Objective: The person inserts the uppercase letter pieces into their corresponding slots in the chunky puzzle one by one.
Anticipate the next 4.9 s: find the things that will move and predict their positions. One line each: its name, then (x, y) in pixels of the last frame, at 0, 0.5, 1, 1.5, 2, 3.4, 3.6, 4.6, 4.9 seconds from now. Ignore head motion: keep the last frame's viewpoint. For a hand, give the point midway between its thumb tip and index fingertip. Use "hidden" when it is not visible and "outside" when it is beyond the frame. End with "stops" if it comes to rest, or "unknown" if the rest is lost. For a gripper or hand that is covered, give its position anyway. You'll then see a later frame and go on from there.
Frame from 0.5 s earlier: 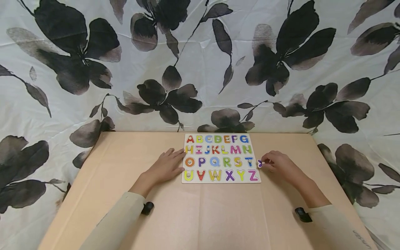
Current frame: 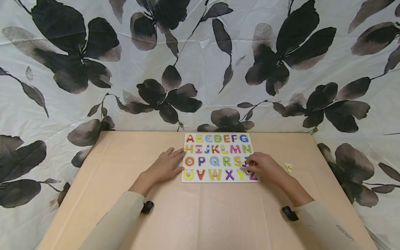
purple letter X piece: (245, 166) (231, 170) stops
yellow letter Y piece: (288, 167) (288, 167) (288, 167) (288, 167) (288, 167) (289, 166) (289, 166) (255, 164) (246, 165)
right hand: (245, 169) (232, 174) (228, 177) (227, 176) (244, 167) (290, 170) (290, 170) (255, 164) (247, 167)

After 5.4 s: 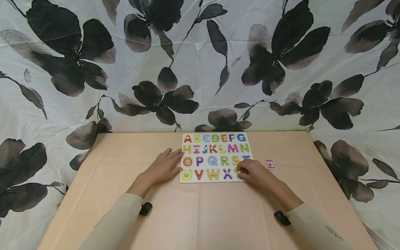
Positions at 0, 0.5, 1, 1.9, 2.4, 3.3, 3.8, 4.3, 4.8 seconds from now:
pink letter Z piece: (270, 165) (270, 165) (271, 165) (271, 166) (270, 166) (253, 168) (251, 173) stops
right hand: (237, 175) (237, 176) (250, 166) (270, 165) (269, 166) (253, 170) (249, 175) stops

